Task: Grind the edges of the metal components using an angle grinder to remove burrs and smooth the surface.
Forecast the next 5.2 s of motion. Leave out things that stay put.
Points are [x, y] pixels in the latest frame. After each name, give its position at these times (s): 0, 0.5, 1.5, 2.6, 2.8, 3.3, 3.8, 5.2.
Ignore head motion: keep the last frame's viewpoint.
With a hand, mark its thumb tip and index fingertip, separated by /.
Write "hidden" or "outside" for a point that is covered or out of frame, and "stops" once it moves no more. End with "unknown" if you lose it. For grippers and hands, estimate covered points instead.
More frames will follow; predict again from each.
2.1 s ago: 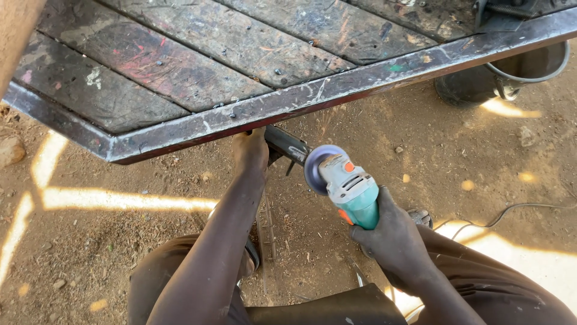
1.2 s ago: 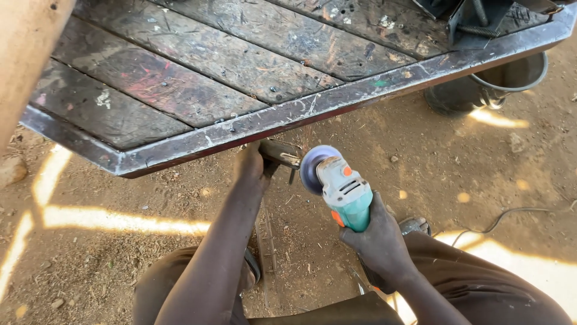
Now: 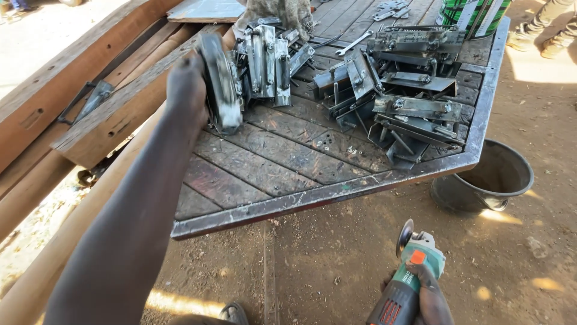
teal and black angle grinder: [410, 275] [412, 274] [426, 280] [385, 292] [374, 306] [350, 312] [353, 306] [354, 295]
welded steel bracket with bolts: [219, 83] [231, 73] [231, 73] hidden hidden hidden hidden hidden
welded steel bracket with bolts: [419, 107] [419, 107] [450, 105] [299, 252] [302, 243] [302, 249] [306, 250] [312, 250]
left hand: [194, 58]/[209, 57] [317, 57]/[314, 47] [433, 113]/[439, 81] [294, 225]/[306, 244] [289, 215]/[301, 228] [297, 221]/[305, 233] [297, 221]/[310, 238] [306, 225]/[299, 249]
right hand: [408, 266]/[403, 267] [409, 268]/[400, 272] [428, 271]/[421, 274] [377, 283]/[374, 288] [363, 303]/[369, 292] [335, 319]/[342, 297] [337, 308]/[345, 294] [340, 300]/[349, 283]

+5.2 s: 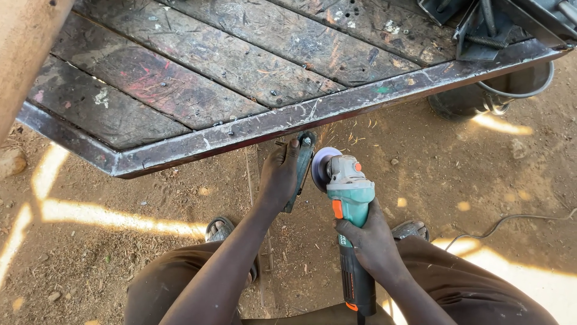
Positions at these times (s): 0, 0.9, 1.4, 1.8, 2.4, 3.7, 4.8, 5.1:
teal and black angle grinder: [352, 215] [358, 211] [353, 207] [349, 210] [351, 204] [352, 207] [355, 200] [393, 194]
welded steel bracket with bolts: [301, 169] [308, 173] [298, 178] [292, 179] [294, 178] [289, 176] [287, 166] [282, 158]
left hand: [295, 140]/[288, 169] [302, 148]/[298, 172] [287, 145]/[300, 163] [283, 155]/[291, 163] [286, 155]/[292, 158] [297, 161]/[299, 154] [267, 141]/[281, 146] [245, 139]/[259, 139]
right hand: [337, 222]/[345, 203] [343, 217]/[352, 198] [339, 217]/[348, 191] [332, 227]/[347, 197] [331, 224]/[343, 194] [335, 227]/[346, 195] [339, 219]/[355, 191] [379, 195]/[389, 183]

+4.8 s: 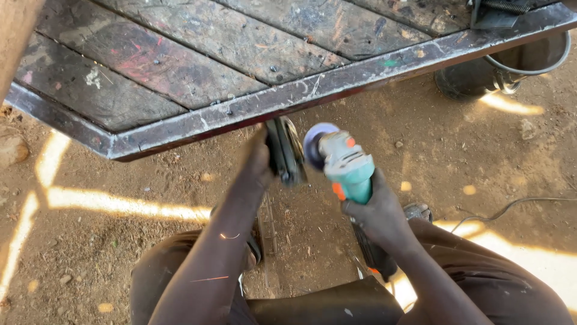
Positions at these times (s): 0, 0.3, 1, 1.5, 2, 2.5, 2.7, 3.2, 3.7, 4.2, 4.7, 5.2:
teal and black angle grinder: [355, 185] [394, 179] [368, 182] [355, 213] stops
welded steel bracket with bolts: [286, 151] [281, 144] [300, 143] [277, 144] stops
left hand: [265, 126]/[280, 130] [242, 124]/[257, 124] [273, 117]/[278, 121] [268, 110]/[273, 117] [268, 113]/[272, 119] [270, 115]/[273, 121] [271, 116]/[273, 121] [275, 118]/[275, 123] [275, 118]/[274, 122] [275, 119]/[273, 123] stops
right hand: [339, 204]/[355, 176] [380, 180]/[391, 168] [349, 198]/[371, 171] [345, 232]/[340, 196] [345, 239]/[335, 205] [345, 236]/[339, 208] [342, 238]/[336, 209] [346, 234]/[339, 202] [347, 235]/[342, 205] stops

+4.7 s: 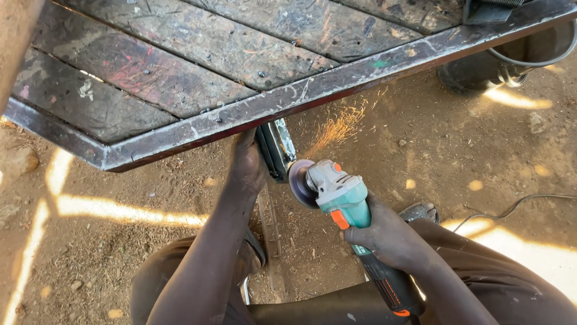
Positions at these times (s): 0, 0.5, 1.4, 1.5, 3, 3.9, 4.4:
teal and black angle grinder: [352, 213] [351, 213] [348, 189] [350, 185] [350, 187] [373, 187] [390, 173]
welded steel bracket with bolts: [276, 148] [276, 147] [288, 146] [288, 147] [286, 141] [303, 156] [316, 176]
left hand: [270, 122]/[268, 125] [271, 124]/[268, 125] [274, 126]/[274, 137] [269, 127]/[271, 137] [262, 124]/[265, 133] [294, 124]/[304, 134] [309, 145]/[314, 163]
right hand: [344, 234]/[339, 207] [344, 236]/[339, 206] [348, 215]/[366, 186] [348, 212]/[367, 185] [345, 215]/[366, 184] [355, 206]/[365, 176] [376, 186]/[393, 160]

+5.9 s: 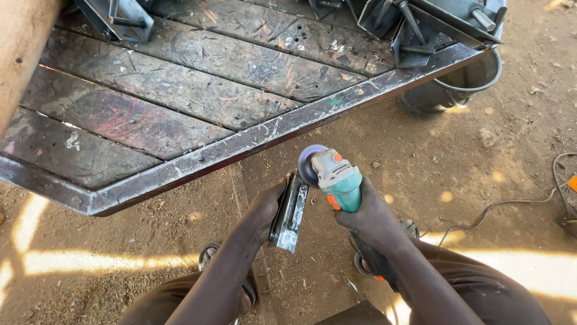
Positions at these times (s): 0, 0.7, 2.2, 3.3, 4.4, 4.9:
teal and black angle grinder: [346, 195] [348, 197] [347, 193] [355, 181] [347, 186] [352, 196]
welded steel bracket with bolts: [289, 212] [292, 217] [294, 215] [295, 195] [288, 196] [288, 176]
left hand: [286, 180]/[297, 195] [289, 181]/[297, 200] [291, 181]/[295, 196] [303, 206]/[302, 197] [295, 200]/[294, 191] [290, 191]/[293, 184]
right hand: [331, 216]/[347, 188] [325, 217]/[345, 189] [329, 210]/[348, 183] [338, 203]/[363, 179] [341, 209]/[360, 184] [334, 212]/[346, 187]

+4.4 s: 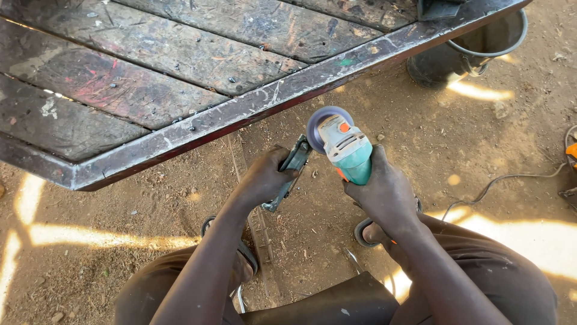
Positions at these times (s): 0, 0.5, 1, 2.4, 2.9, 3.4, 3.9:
teal and black angle grinder: [352, 161] [358, 171] [353, 177] [334, 179] [338, 188] stops
welded steel bracket with bolts: [290, 171] [290, 150] [284, 149] [260, 142] [248, 151] [252, 150] [253, 150]
left hand: [297, 175]/[297, 165] [292, 165]/[295, 158] [286, 162]/[288, 154] [230, 133]/[231, 136] [223, 134]/[231, 137] [220, 140]/[233, 141] [217, 140]/[235, 139]
right hand: [346, 185]/[366, 159] [339, 188]/[351, 161] [332, 201]/[345, 172] [336, 205]/[349, 177] [319, 204]/[331, 179] [316, 203]/[333, 178] [311, 211]/[327, 181]

